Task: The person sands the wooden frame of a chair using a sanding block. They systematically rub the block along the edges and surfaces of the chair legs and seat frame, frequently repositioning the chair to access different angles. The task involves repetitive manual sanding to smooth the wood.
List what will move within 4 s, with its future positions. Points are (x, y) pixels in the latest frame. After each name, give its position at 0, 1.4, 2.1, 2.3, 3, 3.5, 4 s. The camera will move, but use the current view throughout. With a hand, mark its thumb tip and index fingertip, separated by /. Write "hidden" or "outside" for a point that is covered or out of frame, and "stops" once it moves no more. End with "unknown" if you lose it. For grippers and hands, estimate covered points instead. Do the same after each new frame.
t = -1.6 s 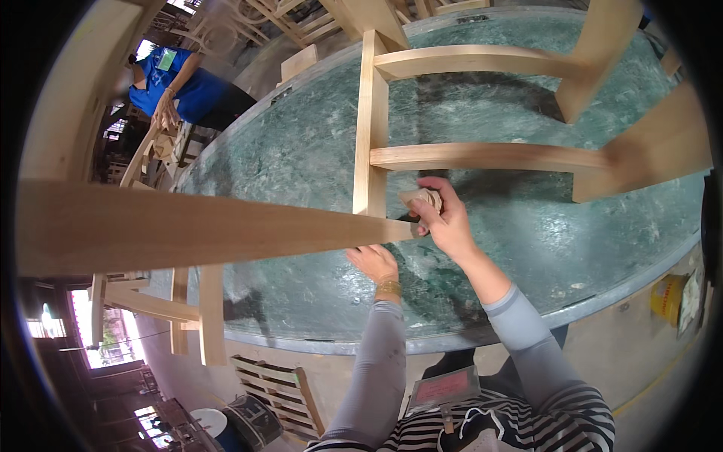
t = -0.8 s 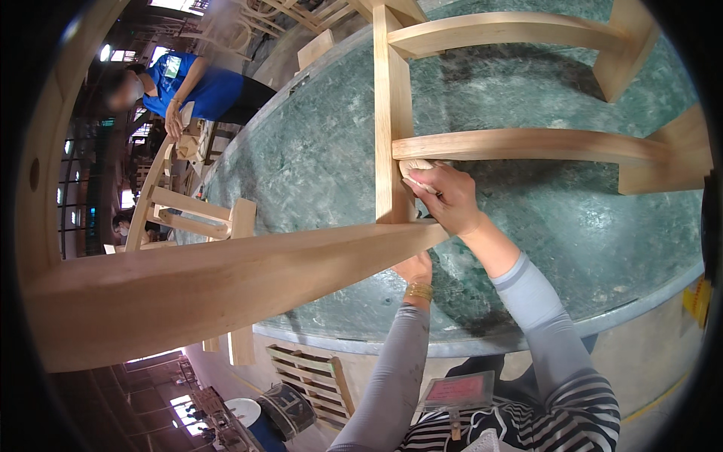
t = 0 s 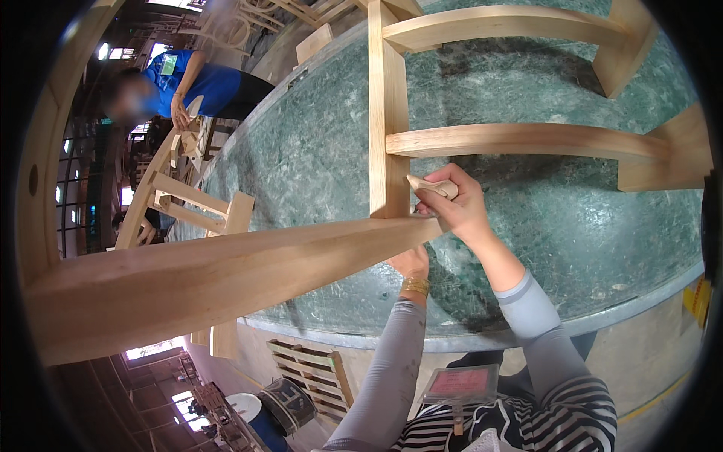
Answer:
crumpled beige sanding wad: (435, 188) (408, 170) (416, 173) (422, 178) (452, 174) (441, 66) (409, 51)
right hand: (418, 195)/(424, 185) (401, 175)/(402, 164) (409, 178)/(409, 167) (412, 178)/(412, 170) (438, 175)/(442, 164) (426, 69)/(430, 62) (392, 51)/(398, 45)

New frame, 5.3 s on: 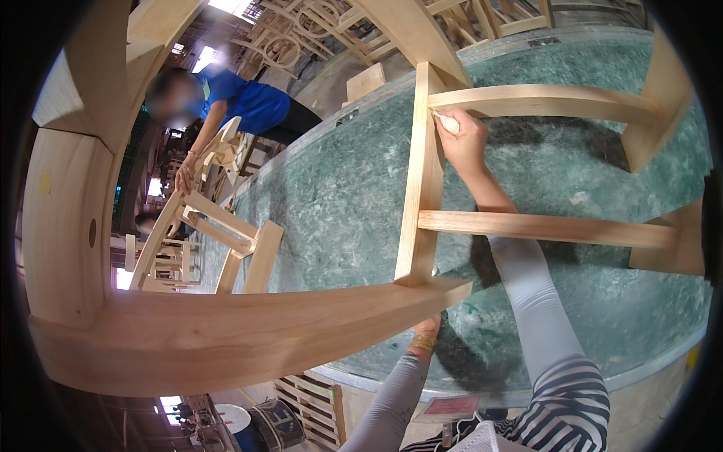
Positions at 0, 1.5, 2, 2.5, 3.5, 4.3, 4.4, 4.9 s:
crumpled beige sanding wad: (447, 122) (533, 279) stops
white folded cloth piece: hidden (407, 284) (487, 337) (442, 236) (432, 227) (429, 242) (434, 241) (440, 228)
right hand: (437, 118)/(442, 114) (523, 295)/(535, 280) (486, 346)/(490, 321) (458, 245)/(454, 228) (440, 241)/(422, 228) (440, 241)/(423, 223) (446, 244)/(430, 226) (449, 220)/(446, 215)

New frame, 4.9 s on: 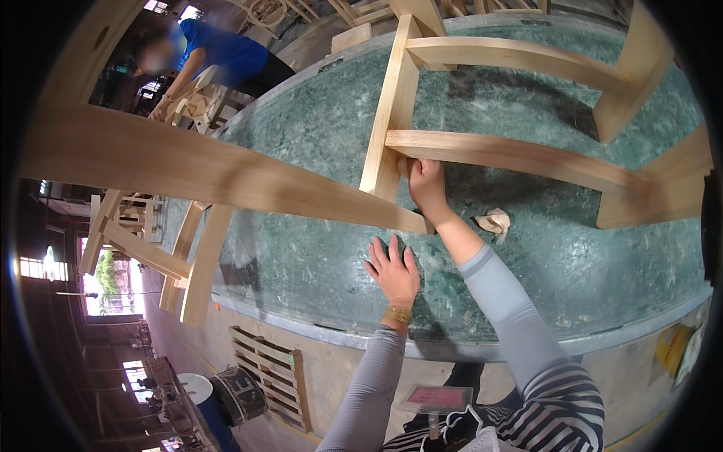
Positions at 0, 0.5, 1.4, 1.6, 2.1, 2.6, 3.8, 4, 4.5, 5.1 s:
white folded cloth piece: (404, 165) (403, 169) (427, 75) (420, 52) (416, 65) (423, 85) (574, 369) (595, 387) outside hidden
left hand: (408, 250)/(391, 236) (406, 250)/(390, 237) (408, 252)/(392, 238) (409, 252)/(394, 240) (405, 254)/(389, 240) (401, 256)/(385, 242) (477, 302)/(465, 284) (568, 361)/(576, 342) (576, 416)/(584, 398) (648, 375)/(648, 365)
right hand: (414, 157)/(410, 154) (410, 178)/(403, 157) (435, 78)/(431, 66) (416, 64)/(408, 53) (420, 71)/(410, 58) (423, 82)/(416, 77) (576, 375)/(579, 366) (590, 395)/(593, 389) outside unknown

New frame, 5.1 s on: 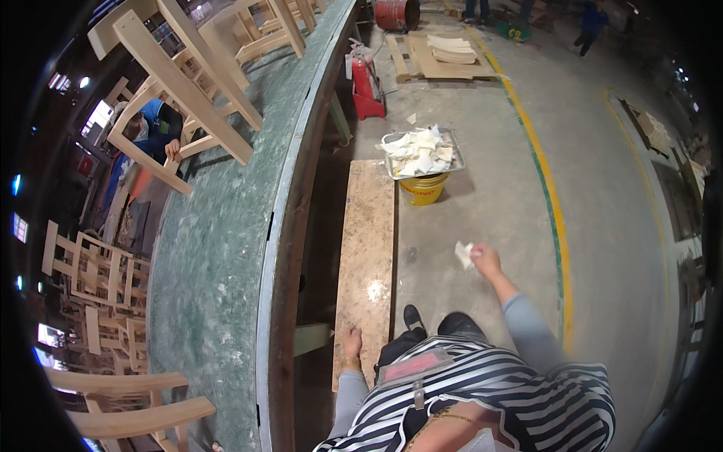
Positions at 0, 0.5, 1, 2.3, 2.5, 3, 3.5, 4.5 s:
white folded cloth piece: (464, 254) (455, 166) hidden hidden hidden hidden hidden hidden
white wadded cloth piece: hidden hidden (411, 157) (366, 300) (387, 356) outside outside hidden
left hand: (360, 323)/(356, 319) (357, 318)/(357, 321) (379, 260)/(373, 267) (351, 304)/(350, 290) (365, 370)/(363, 360) outside outside outside
right hand: (471, 255)/(472, 249) (461, 168)/(461, 167) (406, 156)/(409, 152) (382, 293)/(368, 299) (394, 355)/(385, 362) (415, 447)/(408, 449) outside outside

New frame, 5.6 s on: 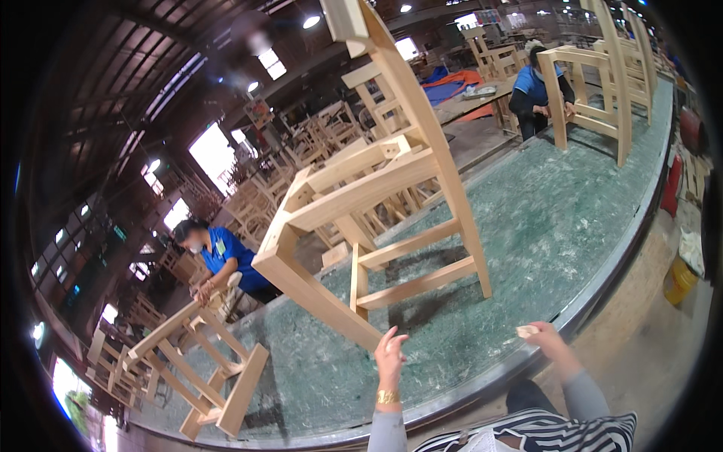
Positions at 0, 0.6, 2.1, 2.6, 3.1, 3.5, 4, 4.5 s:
wooden chair frame: (367, 190) (367, 190) (348, 198) (338, 206) (344, 219) (343, 221) (363, 209) (364, 206)
crumpled beige sanding wad: (526, 331) (581, 307) (560, 238) (540, 228) (526, 259) (525, 233) (531, 181) (531, 135)
white wadded cloth piece: hidden (428, 247) (434, 228) (438, 230) (444, 235) (442, 236) (442, 223) (402, 301)
left hand: (397, 337)/(395, 328) (445, 237)/(429, 237) (447, 213)/(430, 226) (446, 217)/(436, 231) (448, 225)/(445, 237) (449, 221)/(439, 235) (453, 209)/(435, 219) (404, 284)/(406, 288)
right hand: (524, 340)/(525, 324) (589, 299)/(587, 299) (558, 238)/(552, 238) (538, 229)/(533, 230) (521, 261)/(518, 262) (522, 234)/(518, 237) (532, 182)/(525, 180) (532, 135)/(525, 135)

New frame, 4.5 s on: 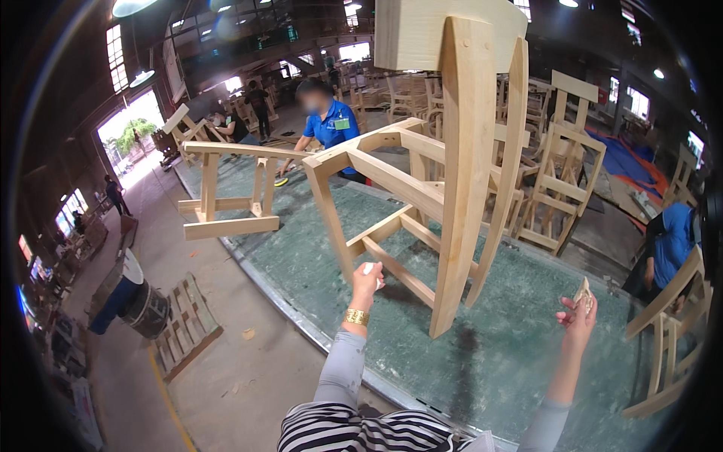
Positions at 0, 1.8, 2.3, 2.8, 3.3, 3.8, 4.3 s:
wooden chair frame: (418, 190) (487, 216) (444, 202) (486, 270) (481, 319) (482, 320) (480, 350)
crumpled beige sanding wad: (583, 296) hidden hidden hidden outside (586, 449) (559, 381)
white wadded cloth piece: (368, 269) (403, 287) hidden hidden hidden hidden (378, 206)
left hand: (381, 262)/(381, 266) (388, 264)/(406, 265) (363, 257)/(369, 257) (344, 225)/(343, 221) (378, 213)/(378, 225) (392, 208)/(387, 218) (392, 205)/(388, 212)

